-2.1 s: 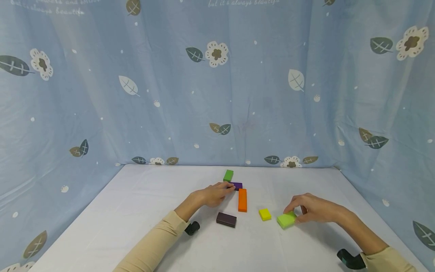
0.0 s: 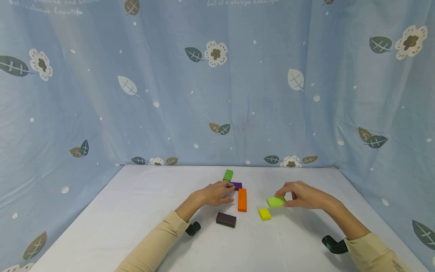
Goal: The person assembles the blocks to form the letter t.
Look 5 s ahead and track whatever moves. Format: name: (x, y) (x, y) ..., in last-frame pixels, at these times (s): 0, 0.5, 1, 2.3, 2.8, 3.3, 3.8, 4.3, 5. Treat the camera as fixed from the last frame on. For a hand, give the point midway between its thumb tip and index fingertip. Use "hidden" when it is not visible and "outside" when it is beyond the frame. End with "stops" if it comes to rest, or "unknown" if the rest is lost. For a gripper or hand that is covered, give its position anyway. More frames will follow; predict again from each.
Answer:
lime green block: (276, 202) (273, 196) (271, 194) (260, 186) (256, 185) (253, 185) (251, 185) stops
right hand: (279, 204) (275, 199) (273, 195) (262, 187) (258, 187) (254, 187) (252, 187) stops

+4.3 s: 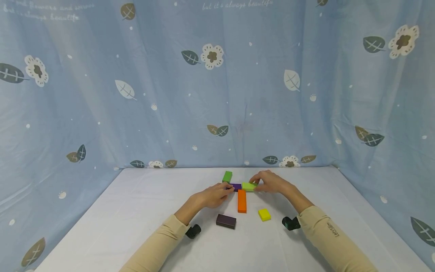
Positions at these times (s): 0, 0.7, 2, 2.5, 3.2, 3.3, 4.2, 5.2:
right hand: (250, 189) (250, 190) (250, 189) (246, 191) (240, 204) stops

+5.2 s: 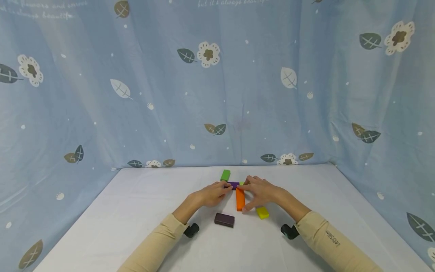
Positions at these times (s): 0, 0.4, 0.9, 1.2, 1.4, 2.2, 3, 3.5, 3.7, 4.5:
left hand: (228, 194) (228, 194) (227, 193) (228, 192) (227, 190) (218, 178) (220, 176) stops

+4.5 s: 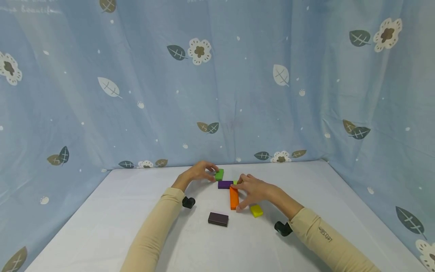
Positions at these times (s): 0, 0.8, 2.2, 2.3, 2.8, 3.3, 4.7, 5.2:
darker green block: (219, 175) (219, 174) (221, 173) (222, 172) (224, 171) (227, 171) (233, 175) (233, 175)
left hand: (216, 177) (216, 177) (218, 175) (219, 175) (221, 173) (224, 173) (231, 177) (231, 178)

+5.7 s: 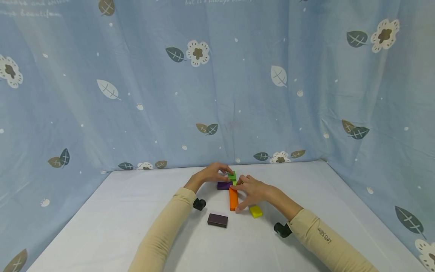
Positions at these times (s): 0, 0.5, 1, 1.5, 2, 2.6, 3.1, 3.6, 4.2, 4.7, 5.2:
left hand: (230, 179) (230, 180) (232, 181) (232, 181) (231, 180) (231, 183) (231, 186) stops

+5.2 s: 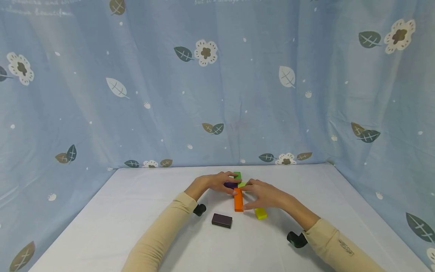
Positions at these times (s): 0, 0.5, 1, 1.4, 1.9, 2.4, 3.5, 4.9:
small yellow block: (261, 214) (261, 214) (261, 214) (260, 213) (260, 213) (260, 213) (258, 211) (250, 216)
right hand: (240, 202) (251, 206) (257, 212) (260, 215) (260, 215) (261, 216) (259, 214) (250, 219)

